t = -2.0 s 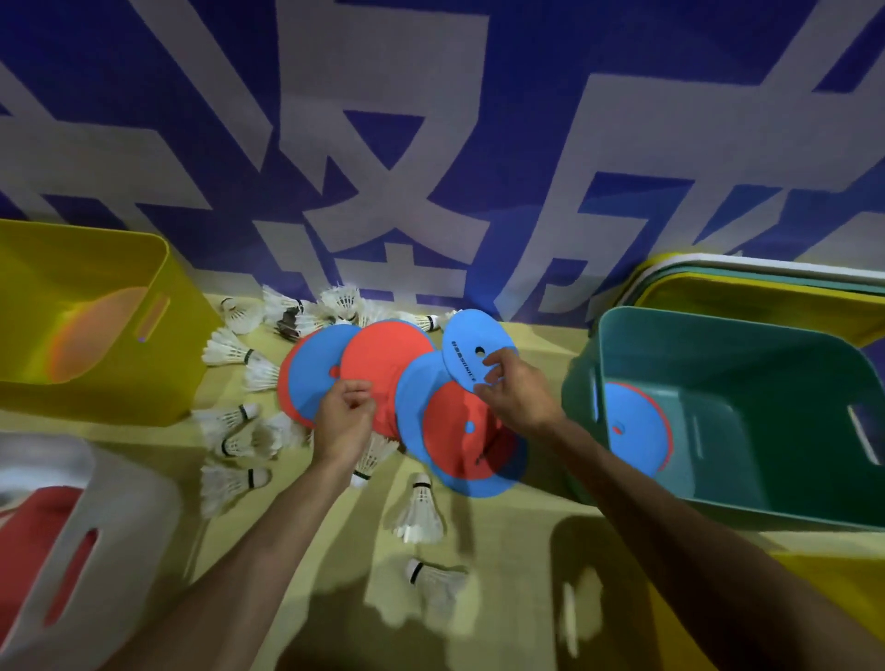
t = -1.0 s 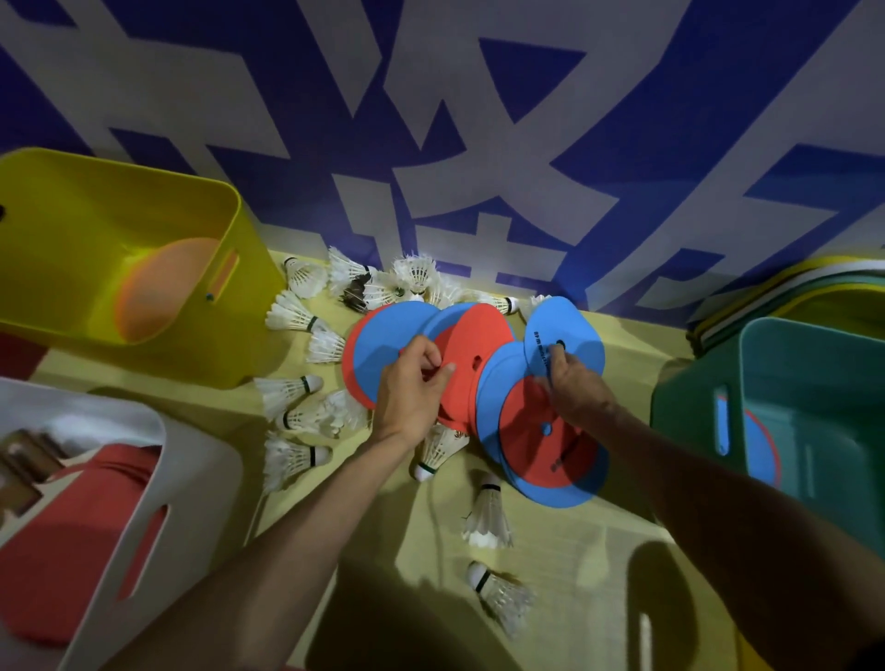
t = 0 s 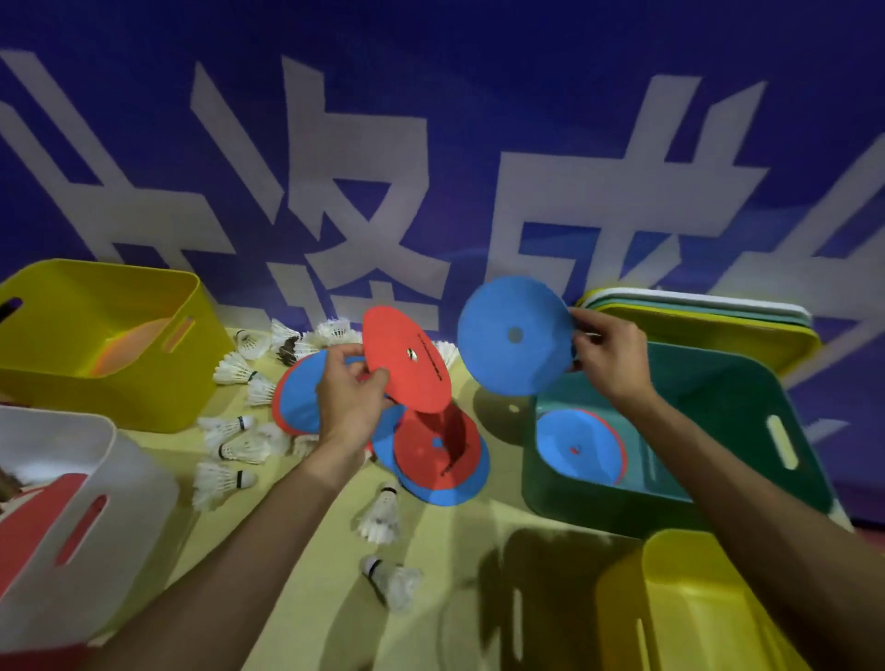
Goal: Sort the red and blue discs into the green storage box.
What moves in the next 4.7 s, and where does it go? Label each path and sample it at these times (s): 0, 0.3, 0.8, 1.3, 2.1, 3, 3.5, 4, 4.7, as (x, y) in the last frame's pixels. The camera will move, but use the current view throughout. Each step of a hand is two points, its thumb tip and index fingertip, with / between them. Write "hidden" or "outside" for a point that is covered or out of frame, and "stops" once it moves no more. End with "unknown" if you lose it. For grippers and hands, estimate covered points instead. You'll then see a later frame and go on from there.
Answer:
blue disc: (514, 335) (620, 386) (588, 441) (608, 464) (608, 464) hidden hidden hidden hidden
red disc: (408, 357) (480, 357) (477, 361) (529, 354) (624, 413) (585, 449) stops
left hand: (381, 370)/(370, 351) (451, 375)/(435, 345) (450, 382)/(432, 344) (495, 370)/(484, 337) (536, 381)/(533, 361) (478, 407)/(482, 387) (346, 406)/(356, 396) (321, 420)/(330, 406) (346, 407)/(335, 394)
right hand: (578, 336)/(557, 317) (682, 385)/(665, 365) (636, 429)/(609, 416) (616, 393)/(606, 400) (678, 417)/(675, 400) (644, 417)/(627, 411) (467, 359)/(467, 352) (405, 437)/(436, 422) (397, 451)/(437, 421)

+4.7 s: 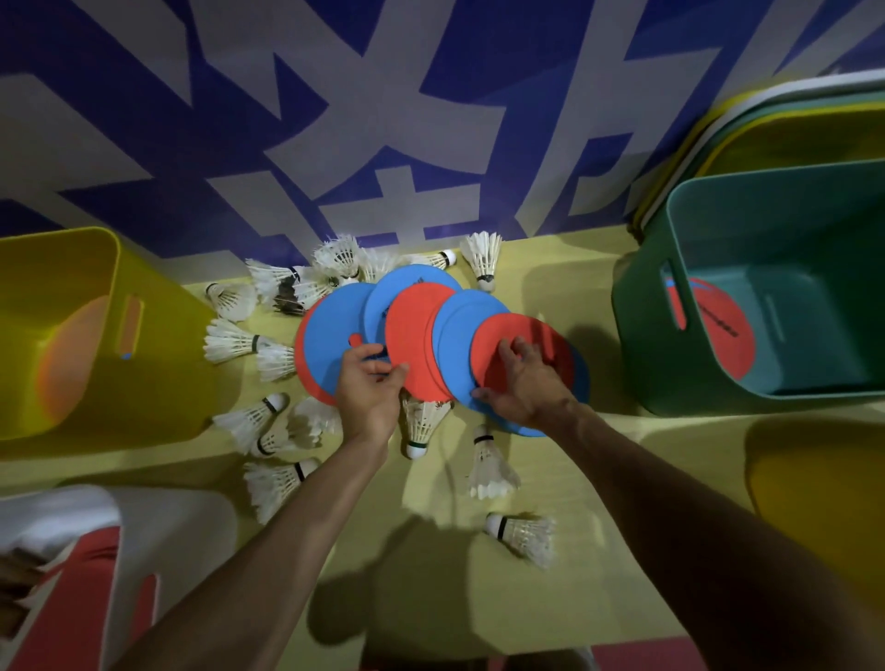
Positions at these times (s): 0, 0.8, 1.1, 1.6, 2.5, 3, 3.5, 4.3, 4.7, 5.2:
red disc: (520, 357) (504, 327) (627, 288) (829, 251) (760, 346) (760, 346) hidden hidden hidden hidden
red disc: (418, 336) (399, 391) (474, 323) (666, 279) (757, 261) outside (771, 325) (728, 338) stops
left hand: (402, 360)/(381, 347) (378, 397)/(372, 384) (466, 359)/(455, 335) (652, 327)/(601, 281) (728, 313)/(683, 244) (848, 299)/(814, 238) (712, 332)/(720, 297) (540, 347)/(551, 319) (384, 374)/(386, 352) (377, 361)/(364, 333)
right hand: (473, 389)/(505, 337) (515, 337)/(501, 324) (646, 243)/(616, 230) outside (780, 273)/(758, 282) outside (816, 295)/(798, 278) (731, 198)/(714, 171) (516, 328)/(520, 289) (479, 397)/(519, 347)

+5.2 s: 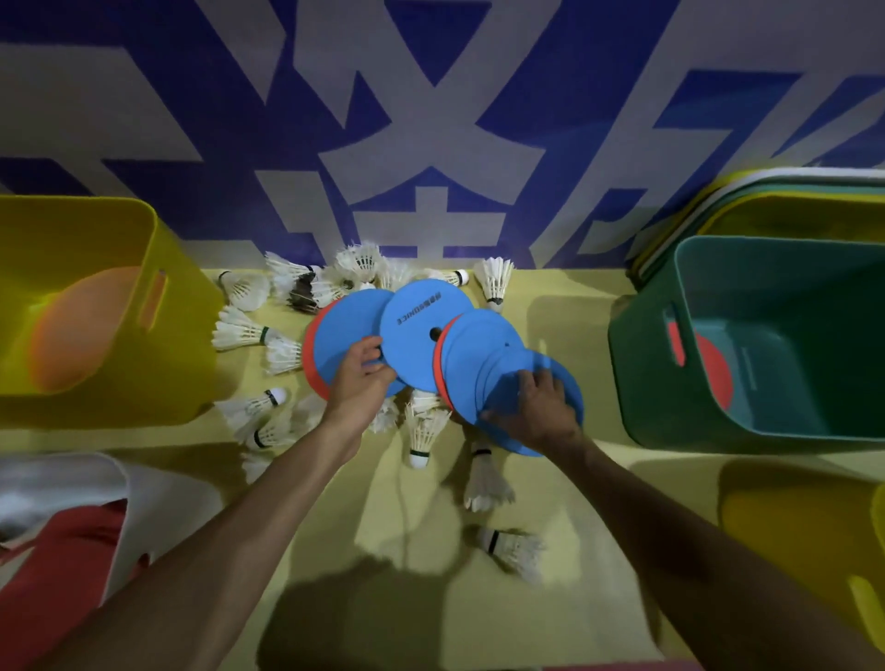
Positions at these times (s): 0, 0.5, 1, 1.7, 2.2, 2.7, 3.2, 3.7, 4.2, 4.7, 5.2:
blue disc: (534, 400) (534, 399) (533, 399) (744, 315) (843, 383) (801, 395) outside outside hidden hidden hidden
blue disc: (427, 331) (431, 338) (399, 371) (516, 316) (650, 314) (689, 304) (804, 282) (763, 359) (716, 371) stops
left hand: (394, 365)/(382, 337) (406, 371)/(405, 377) (375, 388)/(376, 385) (511, 355)/(488, 328) (645, 356)/(625, 311) (681, 355)/(656, 301) (802, 329)/(802, 284) (741, 322)/(739, 293) (702, 346)/(715, 317) (642, 350)/(651, 323) (470, 371)/(475, 359)
right hand: (483, 412)/(522, 370) (483, 413)/(516, 390) (524, 387)/(524, 381) (762, 274)/(721, 245) (828, 348)/(799, 323) (768, 354)/(744, 348) (856, 295)/(829, 279) (824, 348)/(813, 317) (776, 354)/(758, 342) (799, 264)/(772, 251) (562, 351)/(547, 328)

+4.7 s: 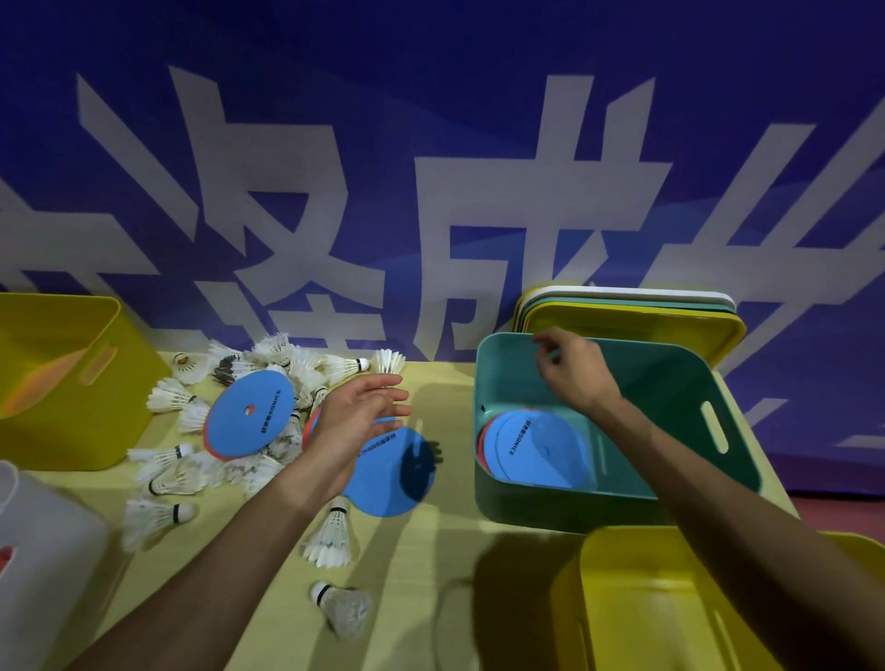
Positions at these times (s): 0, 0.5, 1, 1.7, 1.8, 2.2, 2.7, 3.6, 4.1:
blue disc: (389, 470) (389, 470) (389, 470) (390, 462) (389, 459) (386, 431) (461, 339) (529, 443) (551, 453)
blue disc: hidden (365, 446) (365, 446) (365, 446) (367, 442) (348, 426) (379, 363) (432, 358) (510, 364)
left hand: (389, 401)/(401, 383) (305, 425)/(310, 415) (310, 455)/(317, 438) (325, 459)/(316, 451) (325, 456)/(320, 448) (309, 422)/(310, 410) (337, 375)/(334, 361) (413, 358)/(412, 345) (493, 363)/(490, 349)
right hand: (542, 349)/(532, 340) (383, 414)/(383, 397) (341, 487)/(381, 437) (349, 501)/(376, 448) (355, 498)/(374, 446) (394, 416)/(391, 404) (516, 334)/(504, 310) (565, 426)/(559, 415) (565, 382)/(558, 379)

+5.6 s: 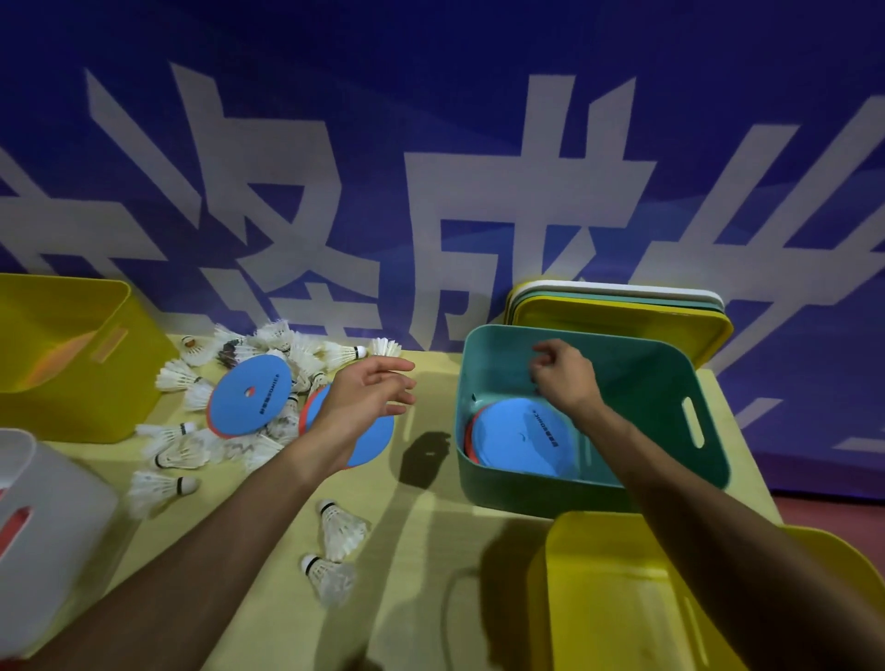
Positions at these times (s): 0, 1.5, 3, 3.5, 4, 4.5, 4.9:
blue disc: (354, 426) (336, 414) (492, 366) (508, 417) (526, 444) stops
blue disc: (250, 394) (248, 386) (384, 388) (383, 390) (412, 361) (516, 354) (540, 381)
left hand: (406, 379)/(413, 368) (214, 413)/(214, 399) (360, 392)/(352, 379) (358, 393)/(352, 379) (386, 365)/(380, 351) (476, 361)/(468, 345) (474, 388)/(471, 371)
right hand: (538, 365)/(533, 349) (306, 428)/(338, 412) (553, 366)/(553, 353) (554, 410)/(553, 402) (542, 400)/(544, 390) (558, 374)/(561, 363) (595, 393)/(594, 378)

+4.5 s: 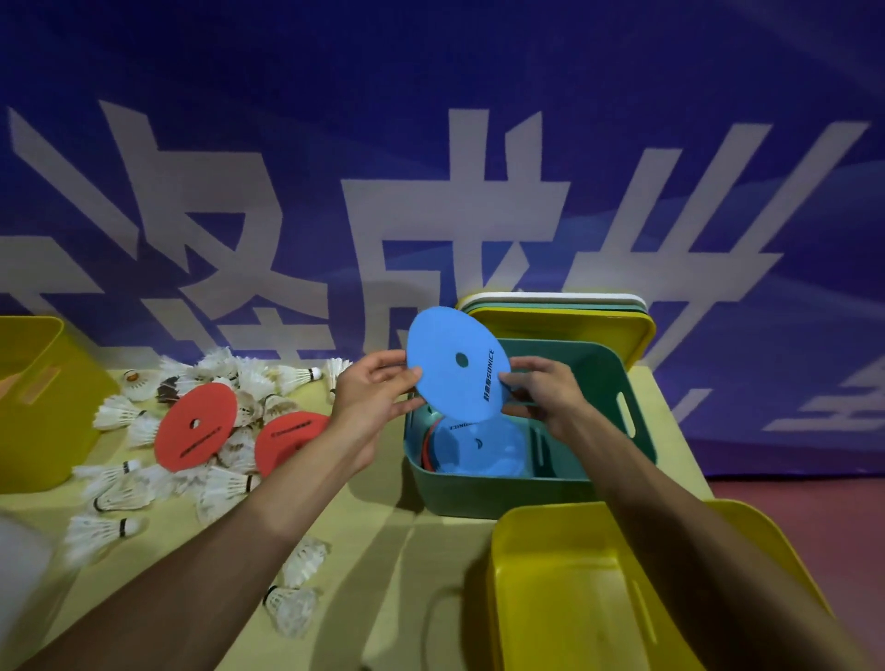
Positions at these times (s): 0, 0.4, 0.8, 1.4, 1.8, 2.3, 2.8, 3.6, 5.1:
blue disc: (459, 362) (486, 387) (472, 431) (472, 438) (472, 438) (472, 438) (472, 438) (472, 438) hidden
red disc: (292, 441) (292, 441) (292, 441) (292, 441) (292, 441) (292, 441) (315, 437) (303, 418) (466, 443)
red disc: (195, 425) (195, 425) (195, 425) (195, 425) (195, 425) (195, 425) (212, 420) (190, 409) (364, 376)
left hand: (419, 371)/(411, 357) (422, 397)/(419, 382) (373, 412)/(378, 395) (315, 403)/(324, 390) (195, 433)/(204, 419) (148, 469)/(155, 462) (163, 456)/(170, 455) (147, 415)/(128, 411) (343, 406)/(329, 375)
right hand: (500, 379)/(503, 368) (537, 394)/(535, 381) (514, 422)/(510, 412) (464, 372)/(462, 358) (300, 396)/(303, 379) (251, 475)/(277, 448) (293, 465)/(296, 437) (308, 389)/(312, 378) (504, 423)/(506, 415)

